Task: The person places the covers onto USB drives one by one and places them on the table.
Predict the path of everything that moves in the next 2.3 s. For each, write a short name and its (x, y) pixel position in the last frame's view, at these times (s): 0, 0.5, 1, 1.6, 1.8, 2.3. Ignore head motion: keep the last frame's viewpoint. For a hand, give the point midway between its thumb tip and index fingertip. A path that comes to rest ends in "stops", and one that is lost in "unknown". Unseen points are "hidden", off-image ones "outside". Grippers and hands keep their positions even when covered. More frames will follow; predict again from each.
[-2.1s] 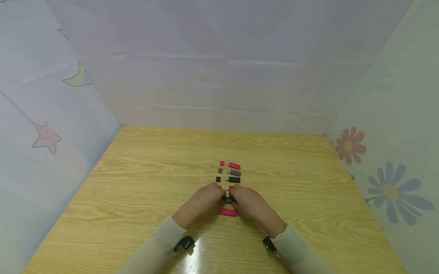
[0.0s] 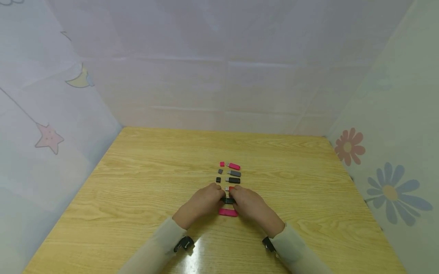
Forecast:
left hand: (226, 202) (225, 200) (225, 195) (223, 192) stops
right hand: (238, 202) (238, 202) (240, 197) (240, 194) stops

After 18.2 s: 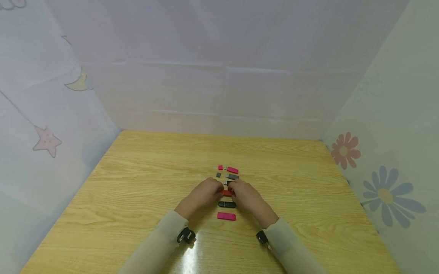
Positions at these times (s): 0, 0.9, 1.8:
left hand: (227, 194) (226, 194) (222, 184)
right hand: (235, 196) (237, 194) (237, 186)

